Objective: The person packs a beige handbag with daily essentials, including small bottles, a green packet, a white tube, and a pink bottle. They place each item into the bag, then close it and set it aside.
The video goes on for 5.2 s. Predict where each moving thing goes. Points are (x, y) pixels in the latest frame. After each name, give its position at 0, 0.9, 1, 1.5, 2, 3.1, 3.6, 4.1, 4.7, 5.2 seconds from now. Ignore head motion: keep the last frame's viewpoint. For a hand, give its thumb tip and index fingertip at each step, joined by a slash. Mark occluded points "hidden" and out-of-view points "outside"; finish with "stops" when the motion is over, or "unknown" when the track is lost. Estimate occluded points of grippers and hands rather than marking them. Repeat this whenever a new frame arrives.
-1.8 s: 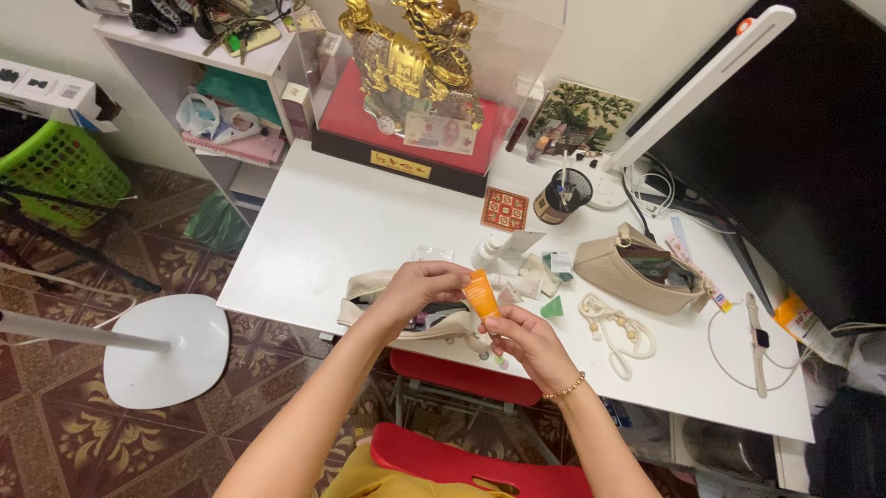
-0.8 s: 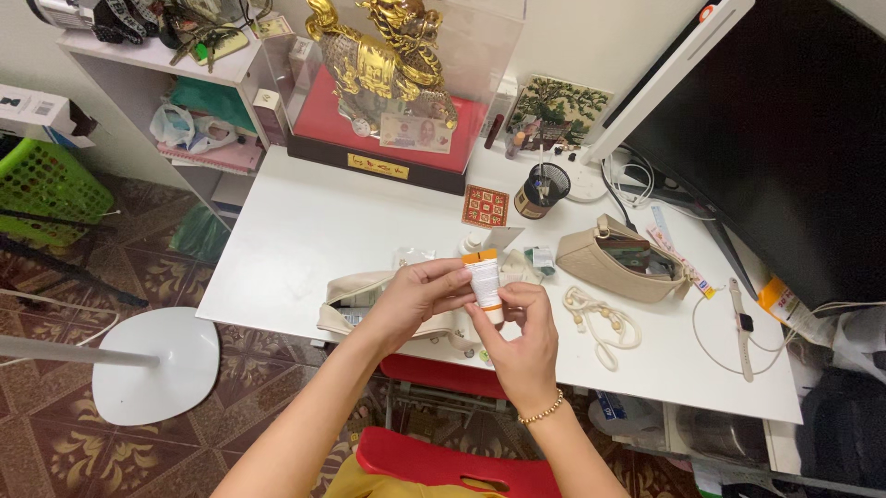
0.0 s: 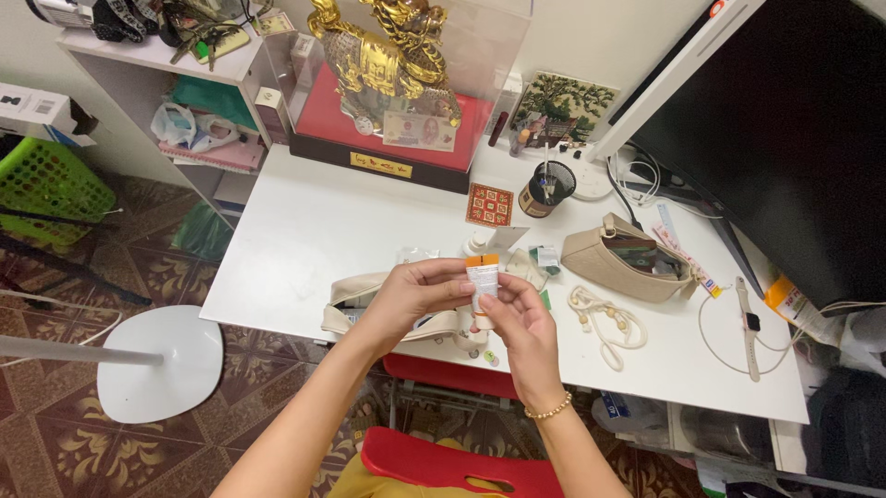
small orange and white tube: (483, 285) (507, 297) (497, 291) (479, 291) stops
cream zip pouch with dark lining: (388, 307) (391, 306) (392, 304) (390, 305) (387, 313) (392, 327) (396, 313) stops
small round black case: hidden hidden hidden hidden (398, 297) (430, 266) (428, 255) stops
clear bottle with pink cap: hidden hidden hidden (371, 318) (371, 318) (371, 318) (396, 315) (389, 321) (327, 295) (366, 239)
left hand: (466, 283)/(478, 270) (422, 311)/(420, 299) (415, 314)/(411, 298) (408, 351)/(395, 336) (408, 359)/(398, 353) (408, 369)/(404, 358) (381, 319)/(379, 309) (375, 327)/(385, 311) (343, 296)/(340, 283) (376, 247)/(371, 224)
right hand: (489, 300)/(491, 277) (500, 304)/(512, 296) (490, 297)/(499, 290) (480, 293)/(487, 284) (416, 317)/(409, 311) (433, 265)/(435, 260) (423, 314)/(414, 318) (427, 323)/(422, 310) (438, 238)/(437, 241) (408, 262)/(396, 237)

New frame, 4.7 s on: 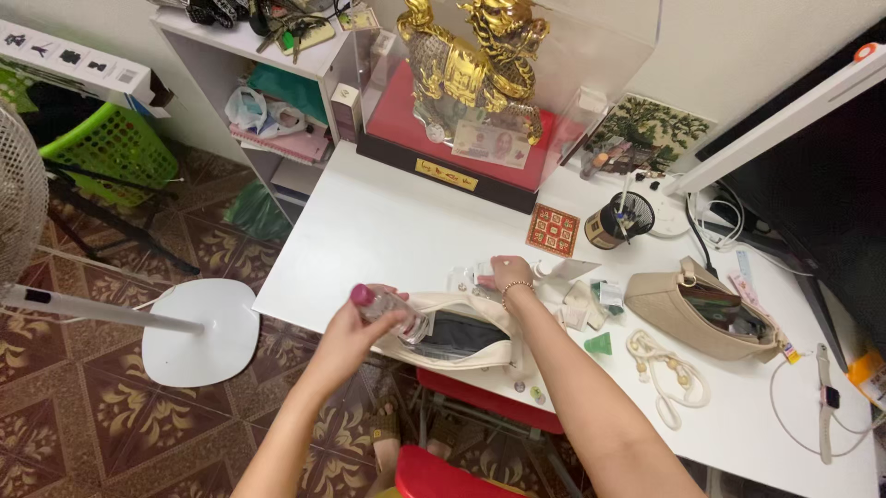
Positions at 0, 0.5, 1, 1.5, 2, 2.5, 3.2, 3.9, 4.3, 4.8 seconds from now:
cream zip pouch with dark lining: (446, 332) (446, 332) (446, 332) (447, 328) (456, 341) (445, 320) (439, 324) (461, 316) (409, 295) (399, 318)
clear bottle with pink cap: (388, 310) (433, 256) (485, 228) stops
small white bottle: hidden hidden hidden hidden hidden hidden hidden (429, 300) (408, 303) (499, 247)
left hand: (403, 313)/(400, 297) (443, 266)/(437, 240) (463, 243)/(459, 226) (408, 337)/(402, 305) (406, 332)/(410, 300) (416, 319)/(377, 278) (401, 317)/(372, 287) (424, 306)/(388, 279) (367, 305)/(349, 287) (369, 341)/(315, 311)
right hand: (493, 255)/(490, 257) (470, 283)/(459, 255) (470, 241)/(486, 227) (491, 229)/(512, 214) (432, 369)/(421, 349) (418, 328)/(405, 314) (411, 357)/(405, 321) (427, 309)/(429, 286) (416, 320)/(428, 315) (508, 252)/(520, 247)

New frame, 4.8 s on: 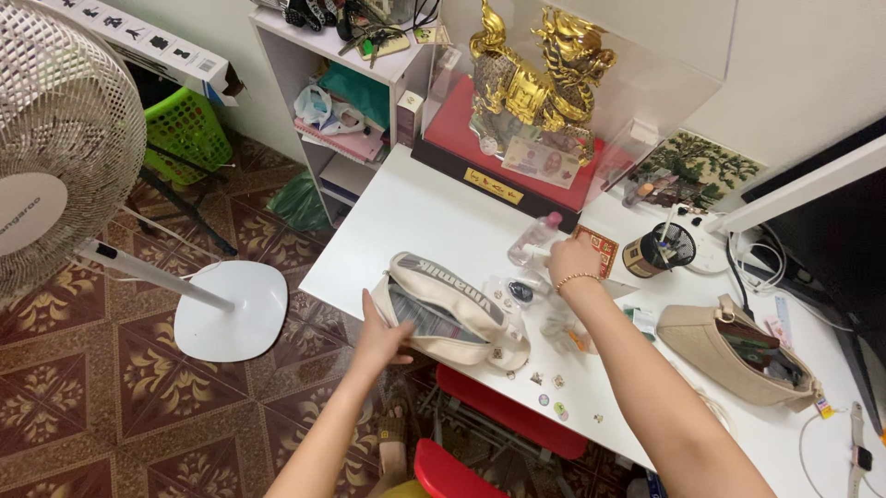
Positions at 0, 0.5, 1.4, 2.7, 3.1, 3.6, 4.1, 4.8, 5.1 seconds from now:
cream zip pouch with dark lining: (440, 310) (443, 306) (425, 272) (454, 266) stops
small white bottle: (540, 256) (548, 269) (561, 254) stops
small green tube: hidden hidden (624, 359) (636, 331) (638, 322) (584, 321) (656, 346) stops
green packet with white label: (641, 321) (641, 321) (641, 321) (641, 321) (641, 321) (641, 321) (641, 321) (635, 306) (648, 286)
left hand: (410, 328)/(360, 294) (410, 311)/(370, 279) (442, 295)/(374, 247) (606, 308)/(608, 315) (619, 322)/(620, 328) (555, 332)/(550, 330) (582, 317)/(579, 307) (575, 315)/(583, 303) (621, 285)/(620, 298)
right hand: (548, 262)/(559, 259) (562, 246)/(566, 251) (629, 358)/(632, 354) (651, 325)/(648, 315) (635, 304)/(626, 290) (605, 323)/(597, 307) (652, 355)/(656, 355) (623, 321)/(632, 318) (645, 300)/(648, 305)

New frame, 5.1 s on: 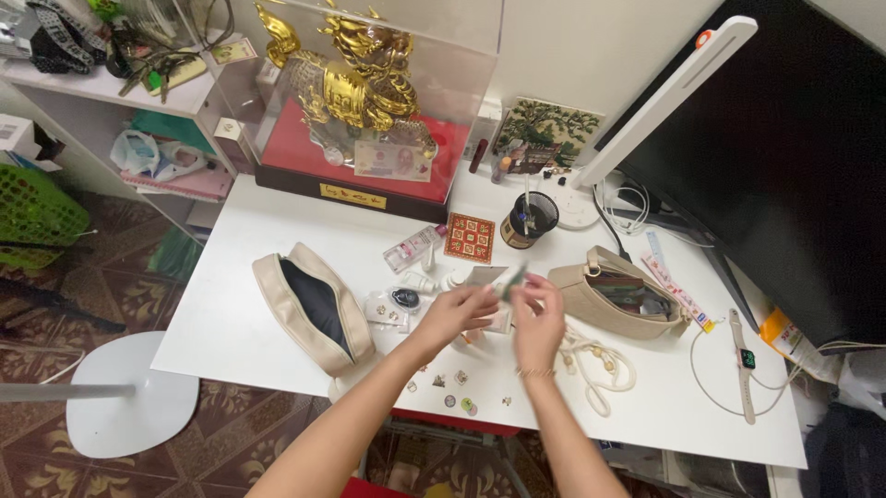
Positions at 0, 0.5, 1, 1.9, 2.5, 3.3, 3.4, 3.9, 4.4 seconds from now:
small orange and white tube: (465, 336) (465, 336) (465, 336) (465, 336) (465, 336) (458, 327) (456, 329) (344, 320) hidden
green packet with white label: (509, 282) (465, 308) (443, 333) (420, 320) (314, 325) hidden hidden hidden hidden
left hand: (484, 288)/(493, 297) (463, 312)/(472, 325) (444, 330)/(460, 339) (422, 338)/(420, 319) (301, 335)/(300, 317) (344, 345)/(345, 319) (340, 345)/(343, 324) (323, 328)/(335, 313) (351, 339)/(353, 328)
right hand: (515, 294)/(519, 297) (495, 319)/(495, 295) (473, 321)/(464, 297) (435, 319)/(436, 293) (342, 327)/(345, 322) (461, 336)/(466, 333) (464, 340)/(468, 338) (351, 323)/(356, 319) (364, 334)/(360, 329)

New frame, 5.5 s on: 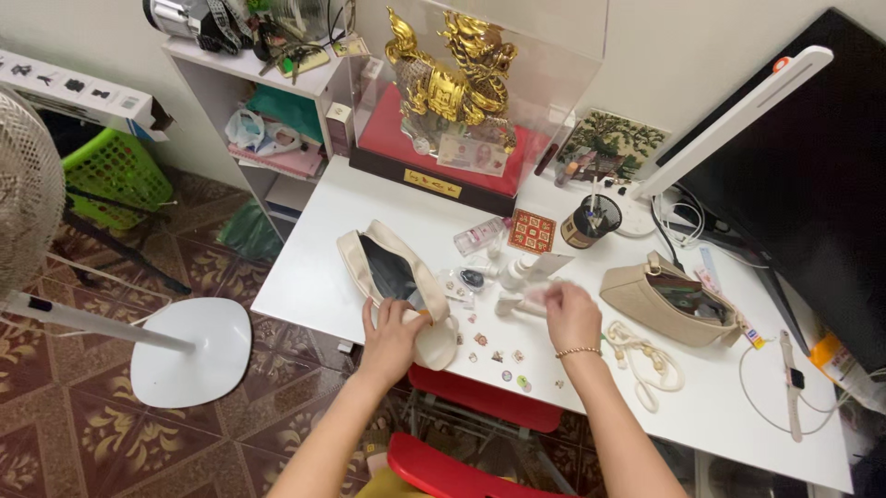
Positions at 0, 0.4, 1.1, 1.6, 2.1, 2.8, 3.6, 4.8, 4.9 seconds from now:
small pale pink tube: (541, 295) (414, 288) hidden hidden hidden hidden hidden hidden hidden
large white tube: (547, 266) (547, 266) (548, 260) (556, 255) (399, 252) (402, 271) stops
small white screw-cap tube: (505, 306) (505, 306) (505, 306) (505, 306) (505, 306) (505, 306) (505, 304) (457, 273) (475, 282)
left hand: (409, 335)/(428, 319) (411, 320)/(421, 307) (413, 319)/(426, 298) (405, 323)/(421, 304) (410, 323)/(420, 305) (411, 323)/(423, 306) (499, 324)/(495, 300) (459, 278)/(453, 268) (468, 266)/(480, 282)
right hand: (548, 296)/(549, 293) (426, 284)/(417, 274) (566, 256)/(563, 244) (573, 250)/(575, 252) (412, 252)/(416, 253) (523, 262)/(523, 246) (514, 304)/(516, 301) (480, 250)/(482, 269) (491, 252)/(497, 271)

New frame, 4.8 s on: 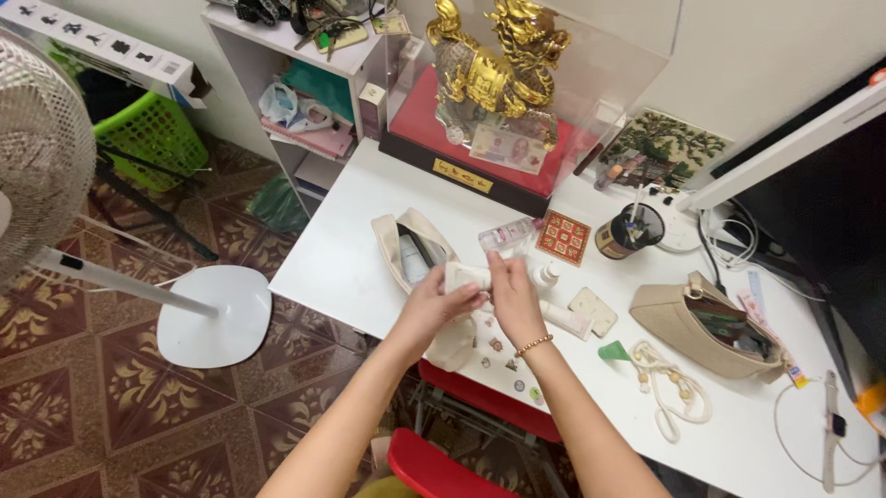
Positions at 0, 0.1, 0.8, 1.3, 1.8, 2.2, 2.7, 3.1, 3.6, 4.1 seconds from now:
small white screw-cap tube: (468, 278) (486, 289) (535, 292) (529, 304) (525, 305) (523, 305) (537, 308) (535, 306) (542, 308) (537, 299)
left hand: (468, 284)/(464, 273) (479, 273)/(492, 289) (513, 271)/(517, 293) (511, 282)/(521, 313) (509, 282)/(507, 311) (506, 284)/(515, 309) (520, 289)/(523, 308) (516, 286)/(520, 311) (523, 290)/(524, 311) (516, 275)/(519, 300)
right hand: (494, 256)/(495, 275) (504, 259)/(510, 279) (565, 292)/(561, 286) (551, 314)/(551, 299) (553, 321)/(552, 309) (556, 325)/(559, 301) (572, 306)/(557, 304) (570, 297)/(555, 307) (572, 288)/(552, 323) (562, 306)/(559, 292)

